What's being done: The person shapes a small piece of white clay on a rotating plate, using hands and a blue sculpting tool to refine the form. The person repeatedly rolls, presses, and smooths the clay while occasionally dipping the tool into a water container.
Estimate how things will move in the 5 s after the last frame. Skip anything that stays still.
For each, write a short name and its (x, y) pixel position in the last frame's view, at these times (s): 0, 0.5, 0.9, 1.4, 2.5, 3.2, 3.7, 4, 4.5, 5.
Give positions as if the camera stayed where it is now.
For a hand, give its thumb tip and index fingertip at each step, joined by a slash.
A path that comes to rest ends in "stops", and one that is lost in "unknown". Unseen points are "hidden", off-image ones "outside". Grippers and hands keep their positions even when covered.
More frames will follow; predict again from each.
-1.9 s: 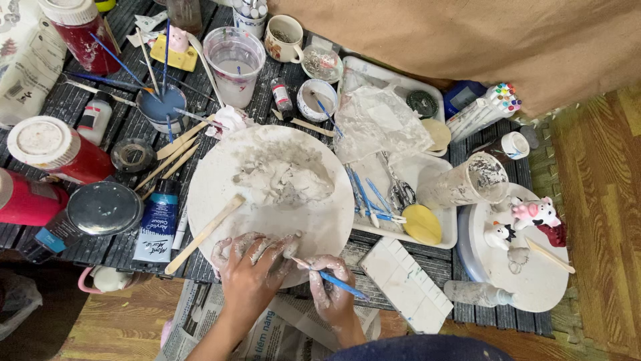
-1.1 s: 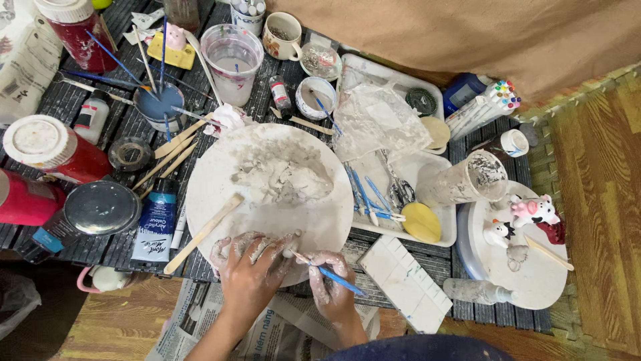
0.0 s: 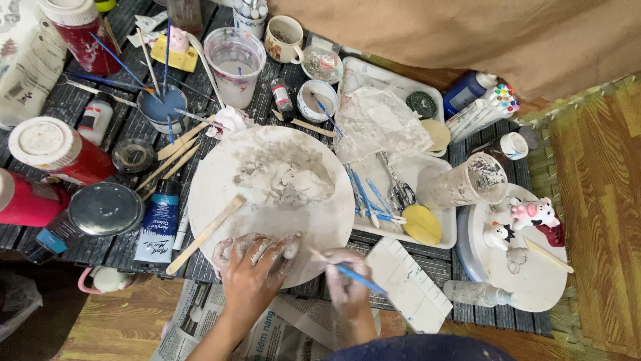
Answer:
small clay figure: (290, 250) (285, 244) (284, 243) (283, 244) (285, 245) (284, 245) (282, 240) (281, 237) (280, 246) (294, 229)
blue sculpting tool: (351, 274) (321, 234) stops
thin blue paintbrush: (327, 113) (327, 113) (327, 113) (327, 112) (343, 240) (347, 247) (395, 217) (344, 107) (320, 109) (320, 109)
left hand: (289, 263)/(284, 242) (284, 255)/(278, 235) (287, 255)/(278, 235) (284, 255)/(275, 233) (284, 253)/(279, 234) (283, 255)/(278, 235) (283, 253)/(273, 232) (282, 252)/(270, 230) (287, 262)/(275, 233) (256, 250)/(252, 224)
right hand: (329, 256)/(329, 255) (339, 190)/(340, 174) (233, 83)/(234, 58) (330, 121)/(335, 106) (387, 228)/(369, 233) (380, 244)/(370, 245) (399, 220)/(397, 214) (356, 124)/(361, 113) (300, 252)/(306, 223) (303, 239)/(314, 216)

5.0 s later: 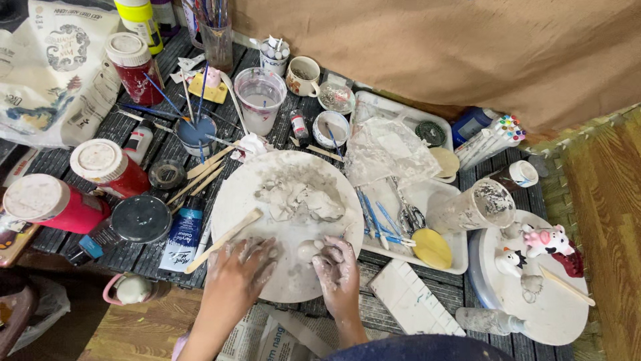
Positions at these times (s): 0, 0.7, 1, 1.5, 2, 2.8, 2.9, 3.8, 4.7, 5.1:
small clay figure: (307, 251) (311, 258) (311, 260) (308, 264) (309, 265) (309, 265) (308, 265) (315, 260) (313, 263) (319, 261)
left hand: (272, 268)/(270, 243) (283, 273)/(279, 251) (285, 277)/(286, 248) (286, 277)/(290, 255) (295, 276)/(296, 254) (287, 273)/(296, 254) (288, 273)/(296, 254) (304, 284)/(297, 242) (291, 272)/(298, 249) (294, 281)/(294, 248)
right hand: (316, 261)/(327, 239) (320, 266)/(327, 245) (319, 267)/(326, 244) (316, 270)/(320, 246) (315, 270)/(319, 247) (314, 271)/(320, 247) (315, 271)/(320, 247) (321, 267)/(325, 246) (322, 266)/(322, 246) (328, 265)/(328, 245)

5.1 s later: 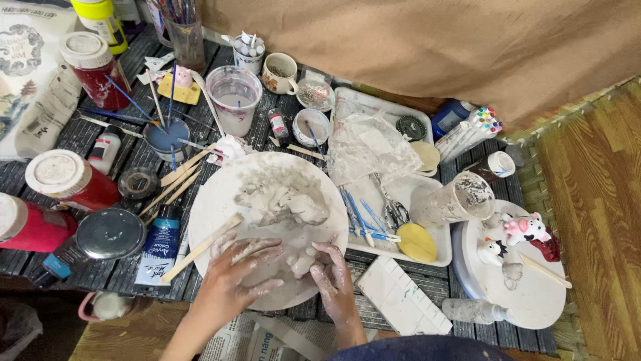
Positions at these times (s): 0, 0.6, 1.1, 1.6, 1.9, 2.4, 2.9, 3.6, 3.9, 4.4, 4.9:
left hand: (277, 287)/(276, 252) (284, 298)/(286, 261) (278, 280)/(280, 245) (283, 279)/(286, 253) (281, 271)/(280, 257) (278, 277)/(284, 254) (284, 276)/(286, 256) (282, 282)/(285, 259) (276, 283)/(281, 262) (281, 280)/(285, 258) (281, 272)/(283, 259)

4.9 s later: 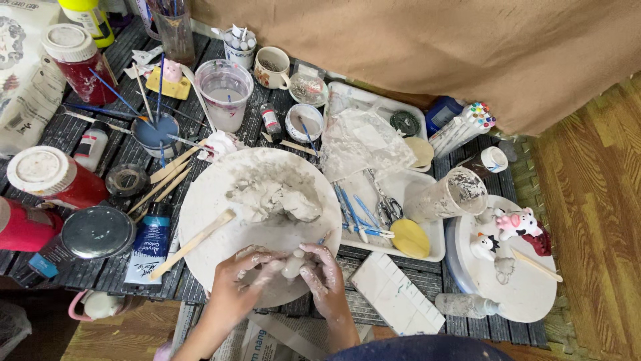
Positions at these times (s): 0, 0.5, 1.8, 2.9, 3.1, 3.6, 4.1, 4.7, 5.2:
small clay figure: (292, 266) (292, 266) (277, 268) (275, 272) (274, 273) (273, 271) (273, 273) stops
left hand: (276, 270)/(278, 257) (271, 276)/(279, 258) (275, 285)/(265, 254) (275, 290)/(266, 257) (274, 290)/(268, 258) (266, 289)/(263, 267) (269, 288)/(264, 262) (270, 288)/(261, 261) (270, 293)/(260, 257)
right hand: (301, 269)/(302, 248) (302, 269)/(301, 248) (292, 275)/(296, 256) (295, 268)/(293, 255) (290, 264)/(291, 253) (283, 264)/(283, 257) (284, 263)/(283, 254) (276, 268)/(283, 263) (294, 255)/(289, 245)

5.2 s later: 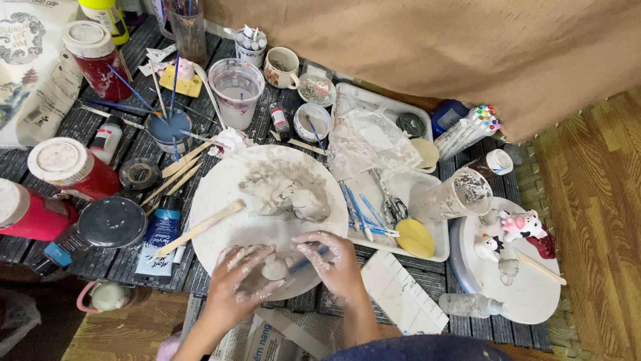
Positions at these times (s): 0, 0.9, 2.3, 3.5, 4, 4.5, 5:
small clay figure: (275, 268) (272, 262) (273, 265) (276, 269) (262, 259) stops
left hand: (277, 286)/(268, 250) (273, 282)/(266, 243) (262, 281)/(266, 255) (268, 284)/(272, 258) (256, 277)/(251, 247) (260, 274)/(259, 255) (258, 277)/(255, 253)
right hand: (301, 249)/(296, 240) (292, 259)/(284, 242) (289, 262)/(286, 248) (289, 256)/(289, 252) (313, 230)/(304, 220) (274, 257)/(278, 245) (282, 254)/(273, 244)

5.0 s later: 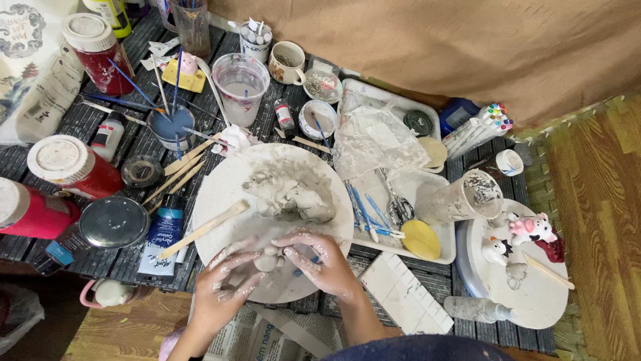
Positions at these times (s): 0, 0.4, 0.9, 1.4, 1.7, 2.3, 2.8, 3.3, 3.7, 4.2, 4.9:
small clay figure: (266, 261) (266, 262) (252, 255) (259, 257) (268, 252) (273, 260) (275, 265) (272, 268) (276, 262) stops
left hand: (261, 278)/(257, 254) (265, 281)/(252, 242) (262, 271)/(242, 239) (270, 269)/(252, 241) (263, 271)/(255, 240) (263, 276)/(256, 250) (259, 272)/(261, 249) (260, 271)/(257, 254) (264, 265)/(264, 255) (264, 261)/(265, 252) (257, 258)/(261, 236)
right hand: (285, 255)/(277, 245) (285, 249)/(272, 242) (320, 214)/(318, 205) (313, 221)/(320, 203) (276, 262)/(281, 235) (278, 269)/(281, 243) (278, 274)/(285, 251) (276, 280)/(278, 256) (277, 277)/(281, 253) (279, 275)/(284, 249) (285, 271)/(291, 243)

